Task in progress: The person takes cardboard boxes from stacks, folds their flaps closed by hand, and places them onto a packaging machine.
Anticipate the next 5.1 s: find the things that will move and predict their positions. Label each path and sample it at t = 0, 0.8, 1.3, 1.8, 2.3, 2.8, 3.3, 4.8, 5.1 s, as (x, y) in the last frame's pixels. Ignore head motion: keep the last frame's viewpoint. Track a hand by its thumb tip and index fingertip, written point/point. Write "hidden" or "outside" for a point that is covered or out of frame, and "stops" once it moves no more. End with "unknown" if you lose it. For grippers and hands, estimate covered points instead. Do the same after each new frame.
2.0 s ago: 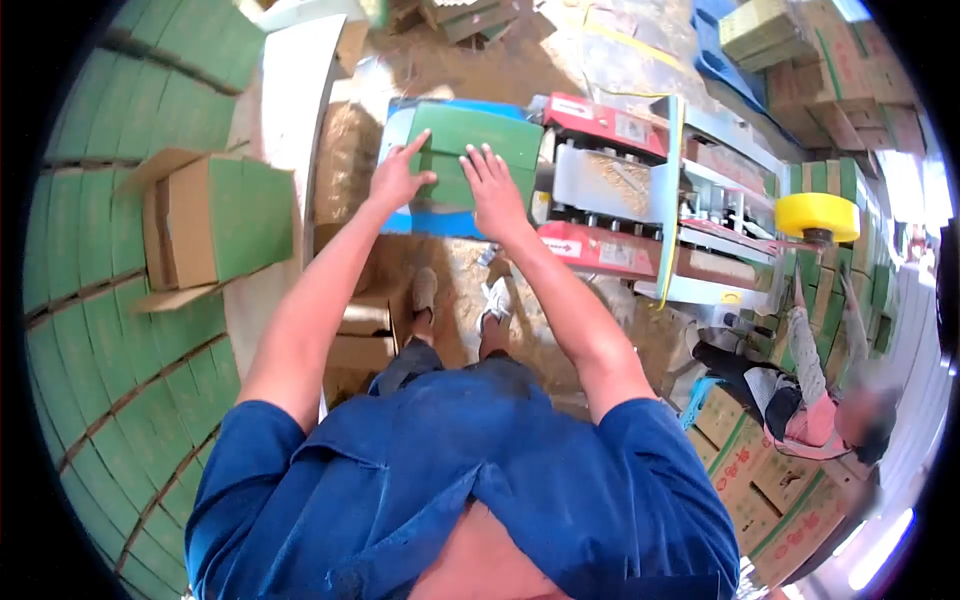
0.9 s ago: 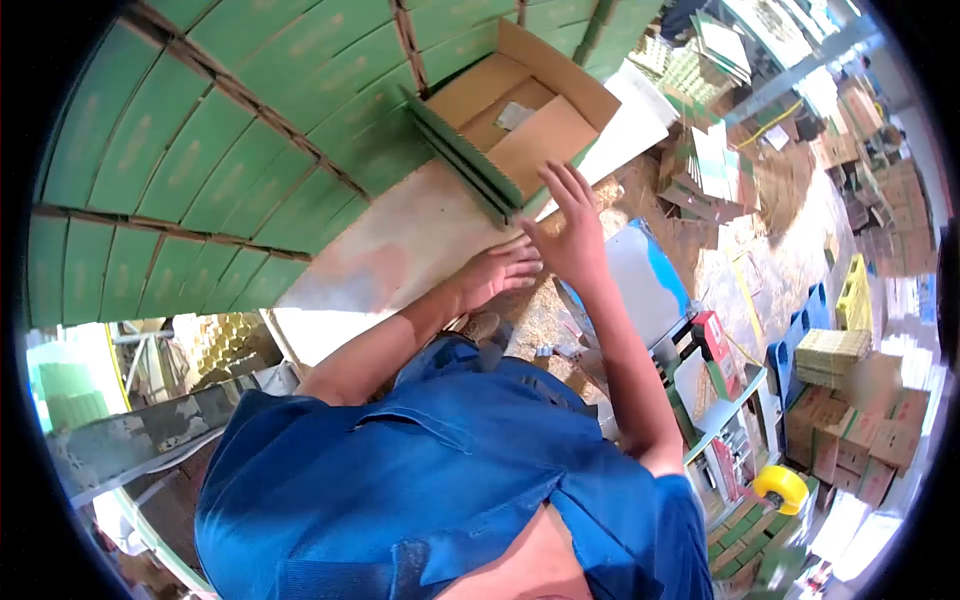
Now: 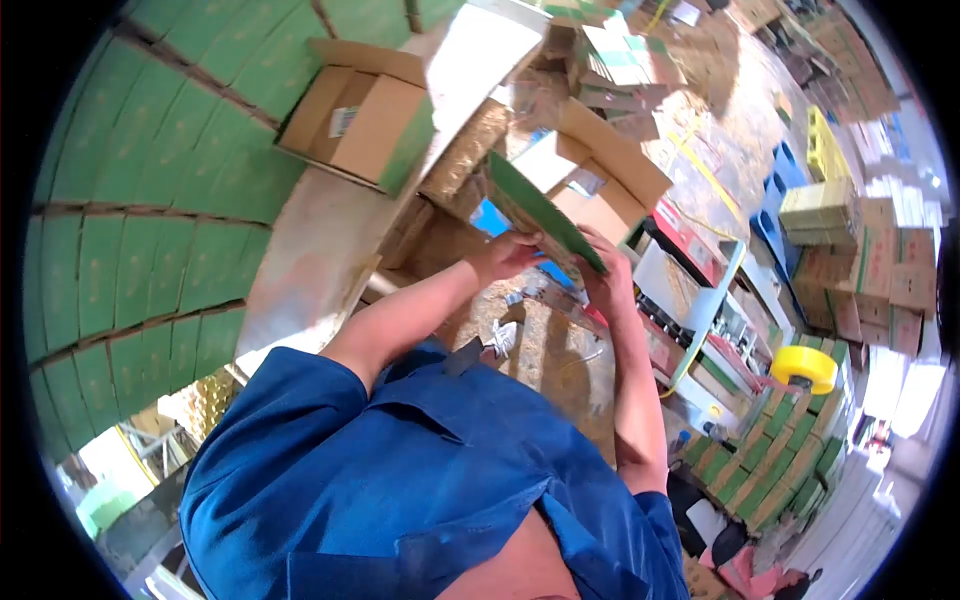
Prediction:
green cardboard box: (578, 195) (596, 182) (607, 200) (655, 252) (641, 274) hidden hidden hidden hidden
green cardboard box: (360, 120) (360, 120) (360, 120) (360, 120) (360, 120) (358, 109) (540, 170) (639, 243) (660, 268)
left hand: (532, 233)/(545, 225) (552, 210)/(546, 197) (555, 198)/(568, 162) (595, 245)/(614, 219) (505, 250)/(513, 236) (363, 195)/(389, 185) (489, 217)/(510, 207) (583, 235)/(586, 193) (612, 271)/(624, 234)
right hand: (579, 257)/(571, 242) (606, 157)/(626, 130) (562, 224)/(594, 188) (593, 275)/(620, 247) (492, 290)/(499, 259) (346, 177)/(337, 163) (544, 241)/(538, 224) (597, 259)/(607, 231) (553, 331)/(562, 313)

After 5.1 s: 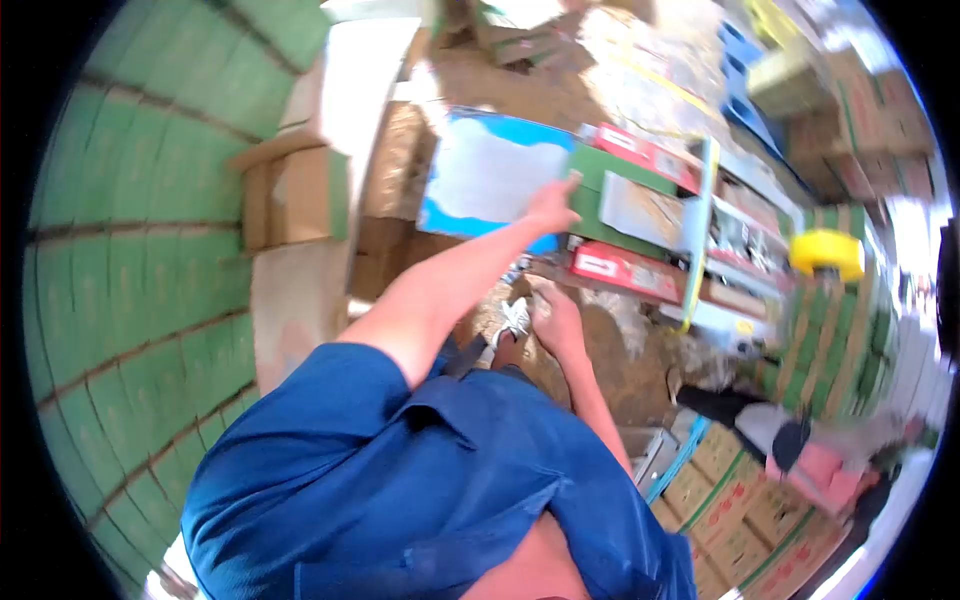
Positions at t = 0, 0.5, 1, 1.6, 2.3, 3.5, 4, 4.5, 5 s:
green cardboard box: (615, 202) (570, 209) hidden hidden hidden hidden hidden hidden hidden
green cardboard box: (293, 192) (293, 192) (282, 185) (506, 178) (519, 176) (572, 256) hidden hidden hidden
left hand: (576, 221)/(575, 178) (334, 272)/(328, 257) (260, 254)/(247, 234) (453, 216)/(448, 198) (454, 193)/(443, 145) (388, 259)/(394, 236) (144, 311)/(144, 281) unknown
right hand: (530, 309)/(535, 287) (369, 264)/(357, 219) (325, 238)/(306, 233) (531, 239)/(529, 222) (484, 198)/(507, 154) (396, 261)/(384, 231) unknown

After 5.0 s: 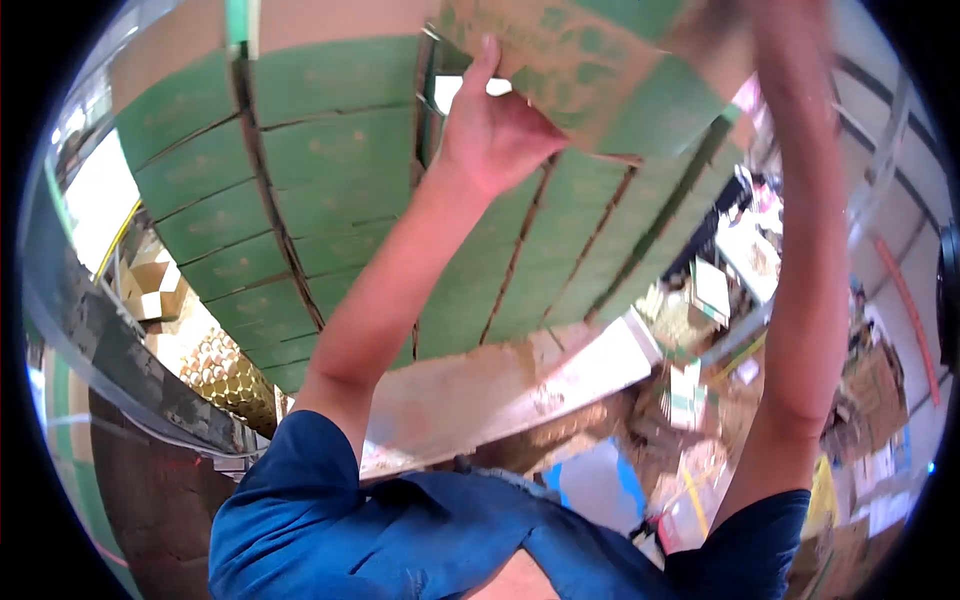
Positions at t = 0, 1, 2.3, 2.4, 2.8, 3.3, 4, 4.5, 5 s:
green cardboard box: (600, 67) (608, 476) (634, 547) (646, 554) hidden hidden hidden hidden hidden
green cardboard box: (496, 137) (496, 137) (496, 137) (496, 137) (496, 137) (496, 115) (648, 350) (609, 477) (610, 480)
left hand: (476, 45)/(567, 58) (581, 471)/(593, 447) (620, 535)/(635, 525) (613, 543)/(625, 537) (503, 427)/(511, 425) (434, 189)/(469, 191) (567, 335)/(604, 339) (570, 462)/(567, 450) (586, 466)/(591, 443)
right hand: outside (598, 520)/(600, 510) (582, 556)/(596, 546) (555, 557)/(563, 550) (577, 449)/(578, 438) (424, 89)/(443, 79) (665, 449)/(683, 416) (598, 521)/(600, 510) (651, 472)/(662, 470)

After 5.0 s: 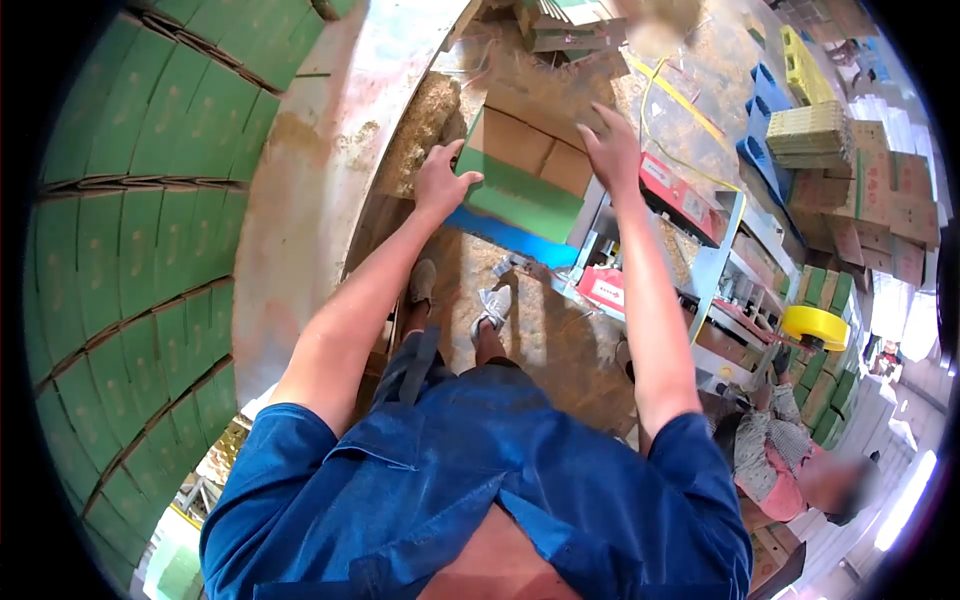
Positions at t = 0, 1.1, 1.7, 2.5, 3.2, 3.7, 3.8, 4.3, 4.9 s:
green cardboard box: (528, 168) (629, 223) hidden hidden hidden hidden hidden hidden hidden
green cardboard box: hidden hidden hidden hidden (444, 238) (537, 187) (535, 190) (585, 200) (674, 261)
left hand: (477, 178)/(459, 144) (605, 231)/(616, 198) (301, 250)/(311, 225) unknown
right hand: (575, 131)/(591, 116) (561, 309)/(567, 285) unknown

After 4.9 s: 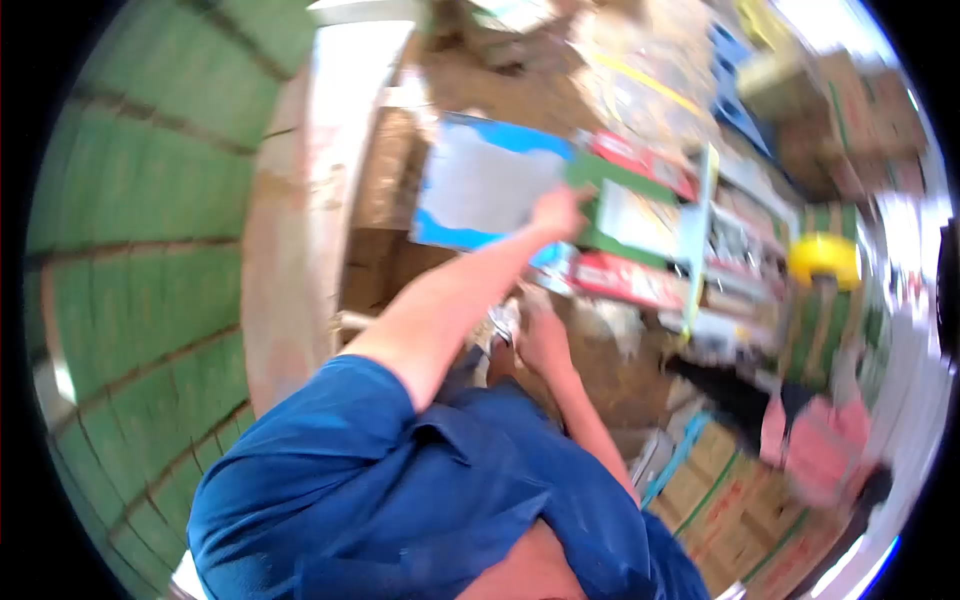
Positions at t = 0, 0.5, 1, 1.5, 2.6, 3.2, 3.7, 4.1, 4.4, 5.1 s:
green cardboard box: (618, 213) (525, 332) hidden hidden hidden hidden hidden hidden hidden hidden
green cardboard box: (82, 330) (82, 330) (59, 333) (84, 357) (478, 172) (611, 203) (584, 285) hidden hidden hidden
green cardboard box: (103, 320) (103, 320) (103, 320) (103, 320) (103, 320) (103, 320) (103, 320) (103, 320) (77, 322) (433, 206)
left hand: (583, 228)/(589, 196) (281, 287)/(292, 265) (110, 389)/(112, 343) (138, 389)/(138, 333) (441, 176)/(410, 142) (560, 208)/(559, 175) (379, 278)/(391, 259) (143, 367)/(154, 326) (122, 375)/(135, 327) (412, 255)/(429, 232)
right hand: (515, 330)/(518, 311) (291, 314)/(274, 276) (70, 422)/(64, 407) (162, 430)/(113, 409) (469, 130)/(489, 113) (564, 246)/(570, 210) (391, 291)/(385, 268) (99, 417)/(75, 385) (84, 399)/(84, 393) (478, 274)/(468, 251)

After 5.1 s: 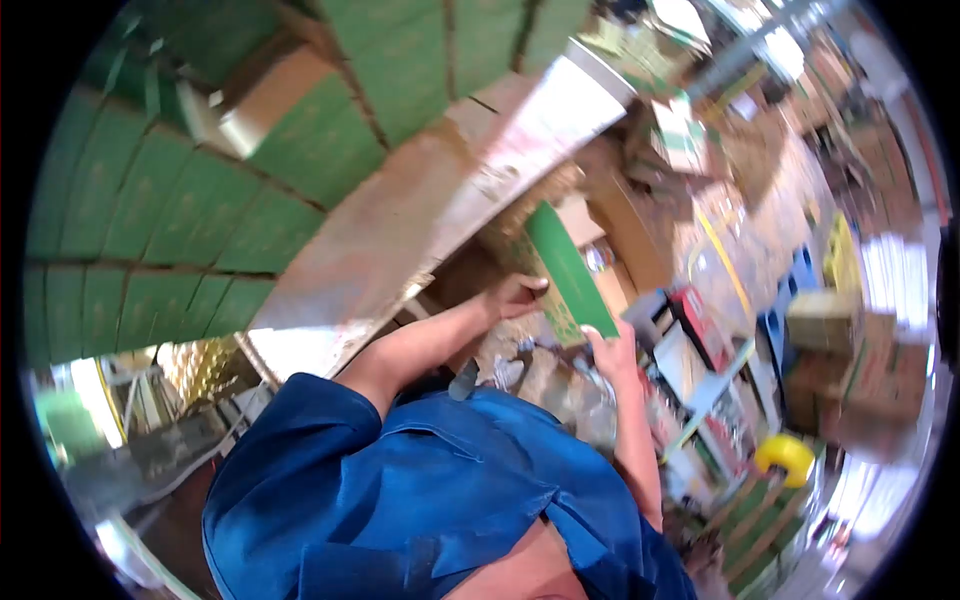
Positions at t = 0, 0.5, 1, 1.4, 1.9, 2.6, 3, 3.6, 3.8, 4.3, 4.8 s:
green cardboard box: (588, 262) (611, 265) (617, 269) (670, 323) (670, 361) hidden hidden hidden hidden hidden hidden
green cardboard box: (294, 118) (294, 118) (294, 118) (294, 118) (294, 118) (280, 85) (309, 84) (574, 245) (614, 268) (612, 279) (608, 284)
left hand: (541, 281)/(558, 274) (570, 252)/(565, 227) (572, 252)/(579, 214) (632, 307)/(646, 283) (569, 332)/(588, 306) (268, 172)/(305, 156) (259, 159)/(290, 137) (518, 275)/(539, 273) (573, 283)/(578, 275) (589, 256)/(585, 231) (591, 263)/(603, 234)
right hand: (589, 329)/(590, 308) (622, 302)/(630, 298) (567, 278)/(600, 241) (621, 340)/(640, 315) (529, 378)/(529, 363) (213, 145)/(207, 124) (228, 151)/(234, 141) (579, 339)/(574, 316) (614, 339)/(615, 321) (667, 271)/(683, 264) (590, 303)/(625, 268)

